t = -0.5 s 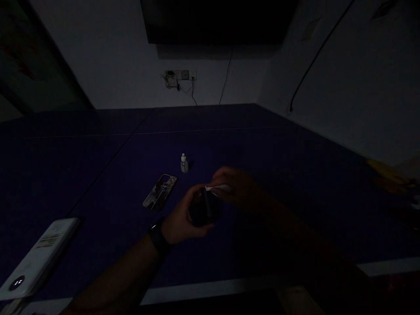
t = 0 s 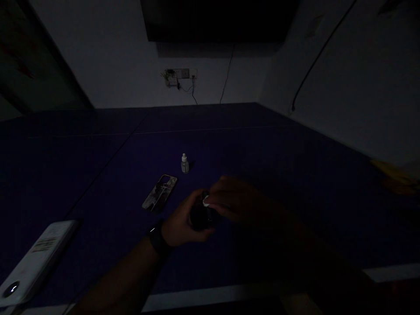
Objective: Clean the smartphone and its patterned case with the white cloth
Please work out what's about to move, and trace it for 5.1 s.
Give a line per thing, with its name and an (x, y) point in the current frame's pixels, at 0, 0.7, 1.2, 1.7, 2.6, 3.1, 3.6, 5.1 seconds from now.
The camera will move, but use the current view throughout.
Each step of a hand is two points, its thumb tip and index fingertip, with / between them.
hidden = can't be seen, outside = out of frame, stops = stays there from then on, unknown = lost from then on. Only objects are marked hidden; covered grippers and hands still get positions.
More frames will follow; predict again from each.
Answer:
black smartphone: (202, 213) (202, 216) (204, 213) (204, 215) (207, 220) stops
white cloth: (207, 201) (205, 196) (208, 232) (206, 192) (209, 201) (211, 233) (210, 204) (210, 236)
left hand: (214, 234)/(211, 194) (215, 236)/(213, 195) (215, 243)/(215, 197) (215, 241)/(212, 196) (216, 244)/(214, 205) (213, 245)/(214, 206) (216, 244)/(215, 204) (214, 251)/(214, 210)
right hand: (212, 206)/(206, 207) (211, 200)/(204, 203) (224, 243)/(212, 240) (208, 192)/(205, 198) (214, 199)/(209, 205) (222, 246)/(212, 246) (218, 209)/(210, 211) (219, 250)/(209, 244)

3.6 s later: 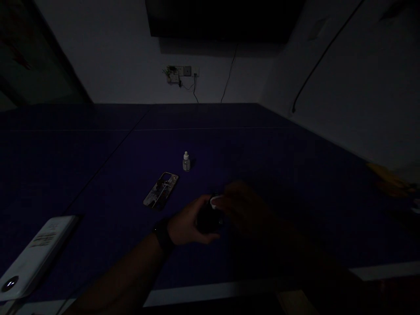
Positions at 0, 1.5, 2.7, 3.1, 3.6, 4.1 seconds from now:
white cloth: (214, 201) (213, 233) (219, 195) (218, 196) (217, 226) (219, 214)
right hand: (222, 206)/(214, 208) (222, 247)/(212, 241) (214, 189)/(215, 196) (214, 187)/(214, 196) (224, 233)/(215, 233) (225, 228)/(216, 228)

